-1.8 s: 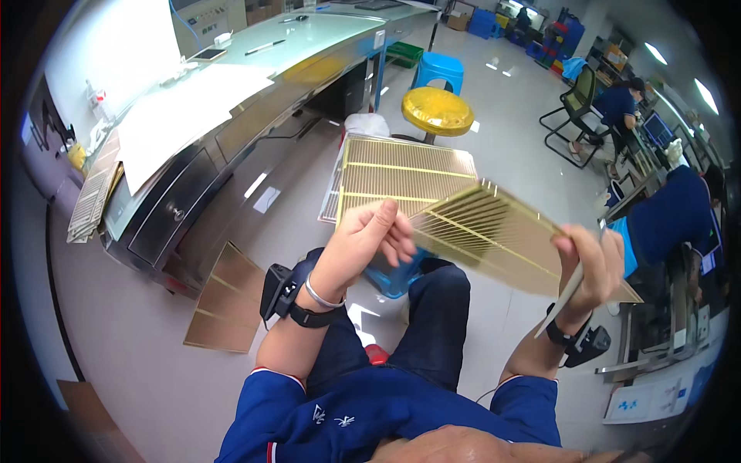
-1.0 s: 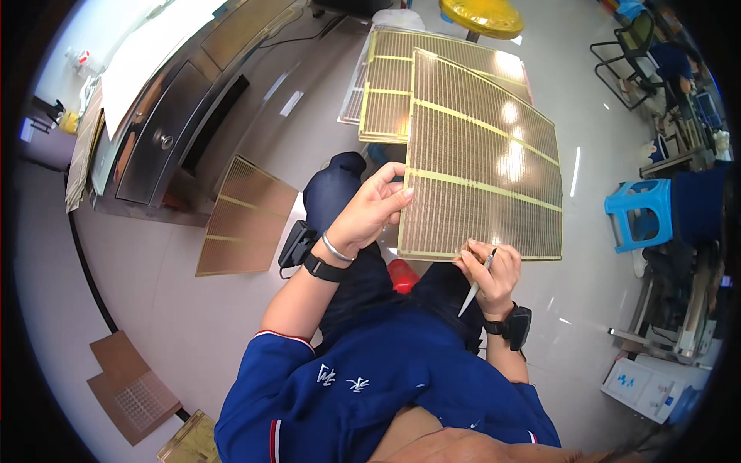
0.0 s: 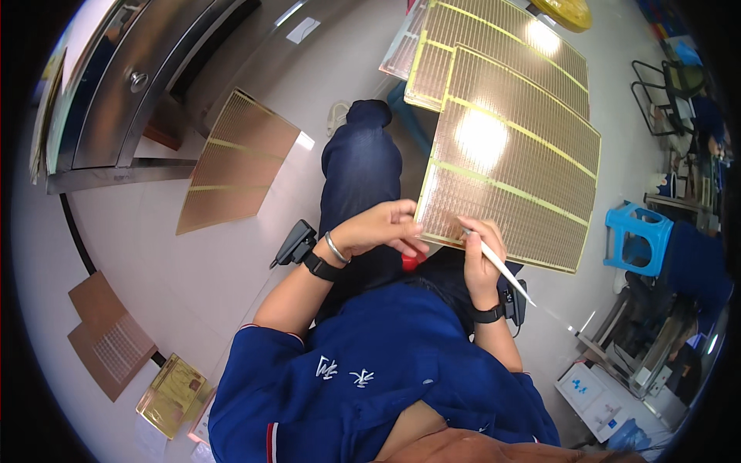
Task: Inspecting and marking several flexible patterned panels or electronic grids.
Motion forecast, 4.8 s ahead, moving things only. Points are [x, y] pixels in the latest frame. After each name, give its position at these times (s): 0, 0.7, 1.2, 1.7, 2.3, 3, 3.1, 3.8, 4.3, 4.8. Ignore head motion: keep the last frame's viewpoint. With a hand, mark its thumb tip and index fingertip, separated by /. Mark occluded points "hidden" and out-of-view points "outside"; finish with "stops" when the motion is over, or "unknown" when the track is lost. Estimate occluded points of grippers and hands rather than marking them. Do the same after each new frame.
white marking pen: [499, 265] [458, 259] [448, 265] [443, 265] [451, 266] [451, 258] [449, 260] [445, 259] [574, 262] [591, 264]
left hand: [421, 218]/[431, 216] [424, 233]/[433, 240] [418, 236]/[425, 242] [418, 231]/[424, 239] [422, 232]/[430, 240] [422, 232]/[432, 238] [421, 231]/[431, 236] [417, 231]/[425, 237] [415, 232]/[424, 240] [408, 227]/[408, 182]
right hand: [468, 233]/[465, 220] [431, 233]/[438, 230] [424, 236]/[435, 237] [423, 239]/[434, 239] [429, 235]/[438, 235] [429, 231]/[439, 228] [428, 230]/[437, 228] [426, 229]/[435, 230] [591, 228]/[589, 215] [586, 238]/[581, 228]

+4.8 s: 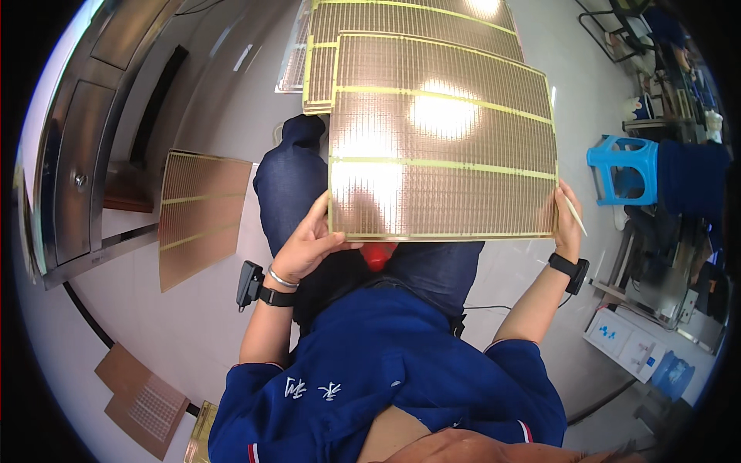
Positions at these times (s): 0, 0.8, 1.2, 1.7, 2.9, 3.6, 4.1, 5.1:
copper grid panel: [442, 133] [455, 134] [446, 126] [436, 135] [405, 152] [400, 162] [405, 166] [417, 164]
white marking pen: [574, 214] [589, 257] [587, 259] [585, 263] [574, 257] [574, 253] [581, 263] [572, 241]
left hand: [348, 234]/[344, 187] [294, 240]/[288, 187] [286, 237]/[279, 185] [232, 212]/[260, 200] [229, 207]/[262, 197] [229, 211]/[263, 206] [230, 208]/[260, 205] [258, 214]/[281, 240]
right hand: [561, 188]/[554, 179] [582, 209]/[569, 187] unknown

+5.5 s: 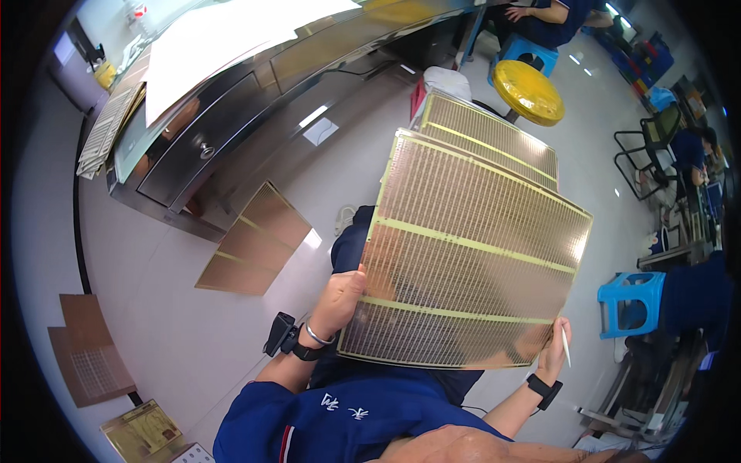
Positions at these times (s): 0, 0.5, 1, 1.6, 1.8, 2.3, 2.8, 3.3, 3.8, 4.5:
copper grid panel: [465, 266] [460, 267] [458, 306] [466, 282] [466, 283] [470, 282] [469, 284] [475, 286] [467, 279] [479, 315]
white marking pen: [566, 346] [570, 345] hidden hidden hidden hidden [573, 336] [572, 336] [578, 337] hidden
left hand: [359, 270]/[360, 296] [356, 265]/[356, 284] [358, 253]/[358, 248] [359, 256]/[358, 232] [349, 253]/[350, 232] [330, 248]/[340, 233] [330, 249]/[341, 234] [328, 249]/[338, 235] [326, 248]/[332, 231] [337, 252]/[335, 238]
right hand: [560, 320]/[554, 325] [567, 317]/[561, 315] [606, 300]/[600, 284] [578, 290]/[569, 273] [577, 291]/[568, 273] [574, 297]/[572, 278] [571, 297]/[568, 277] [571, 296]/[568, 279] [574, 298]/[560, 283] [609, 309]/[614, 287]

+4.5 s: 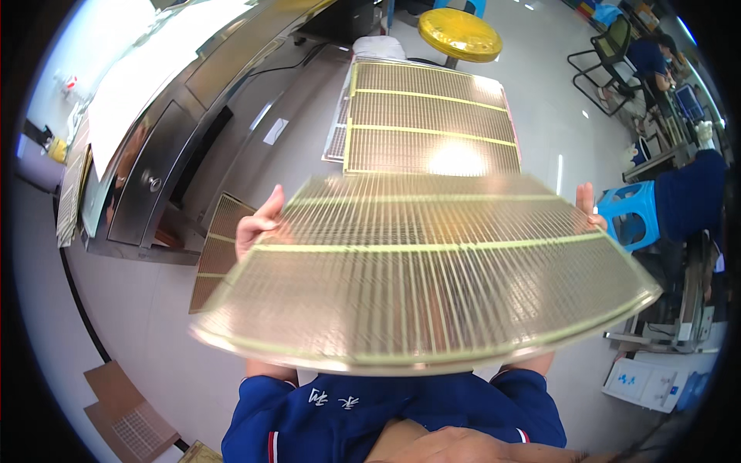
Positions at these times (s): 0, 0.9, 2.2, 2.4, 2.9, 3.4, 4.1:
copper grid panel: [426, 260] [357, 227] [232, 257] stops
copper grid panel: [431, 119] [431, 119] [430, 124] [420, 124] [424, 140] [408, 184] [410, 186]
white marking pen: hidden [521, 215] [523, 196] [507, 202] [519, 216] [547, 244] [559, 273]
left hand: [276, 234]/[273, 223] [284, 273]/[297, 255] [291, 227]/[298, 216] [333, 173]/[342, 170] [339, 197]/[338, 213] [306, 229]/[322, 249] [289, 243]/[296, 267]
right hand: [589, 226]/[588, 201] [478, 195]/[462, 188] [523, 186]/[528, 172] [513, 189]/[517, 177] [521, 198]/[523, 191] [527, 218]/[516, 215] [545, 235]/[532, 227]

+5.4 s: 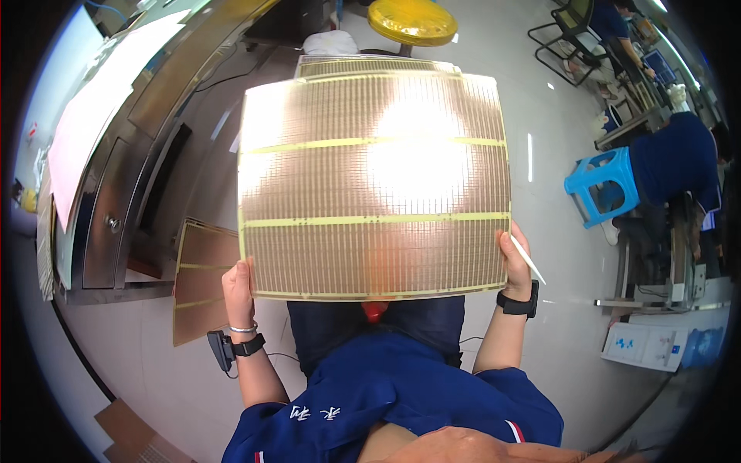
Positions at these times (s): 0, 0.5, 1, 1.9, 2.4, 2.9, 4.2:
copper grid panel: [376, 183] [332, 141] [362, 213] [361, 230] [370, 223] [370, 217] [360, 229]
white marking pen: [527, 259] [459, 279] [525, 255] [516, 253] [516, 247] [520, 249] [519, 257]
left hand: [234, 258]/[254, 273] [300, 248]/[301, 221] [248, 247]/[274, 238] [250, 238]/[271, 232] [254, 229]/[278, 219] [260, 222]/[286, 215] [249, 239]/[267, 230]
right hand: [504, 233]/[492, 213] [442, 254]/[431, 228] [498, 219]/[476, 217] [484, 215]/[466, 214] [489, 211]/[472, 210] [495, 212]/[477, 212] [495, 223]/[484, 219]

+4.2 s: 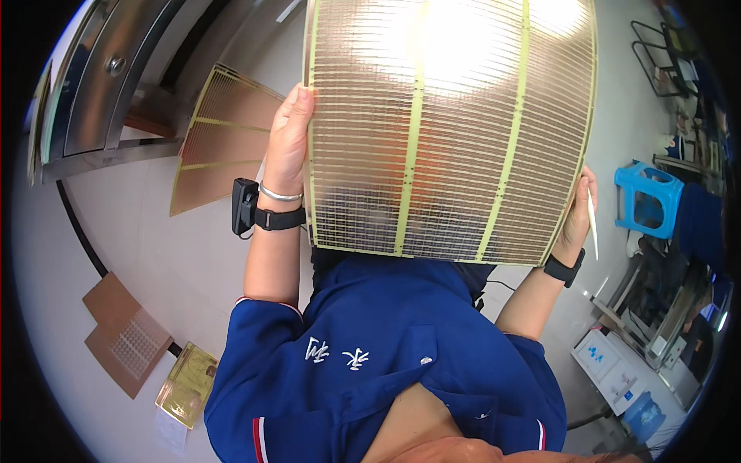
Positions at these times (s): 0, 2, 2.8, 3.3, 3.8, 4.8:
copper grid panel: [454, 116] [483, 121] [495, 55] [512, 46] [498, 97] [478, 59]
white marking pen: [593, 225] [642, 149] [585, 188] [598, 231] [601, 241] [591, 219]
left hand: [301, 87]/[329, 82] [315, 34]/[315, 19] [341, 87]/[361, 63] [338, 103]/[347, 74] [313, 112]/[325, 99] [253, 89]/[294, 69]
right hand: [586, 178]/[574, 166] [628, 145]/[620, 129] [581, 143]/[575, 122] [606, 186]/[604, 162] [599, 199]/[589, 178] [586, 176]/[576, 154]

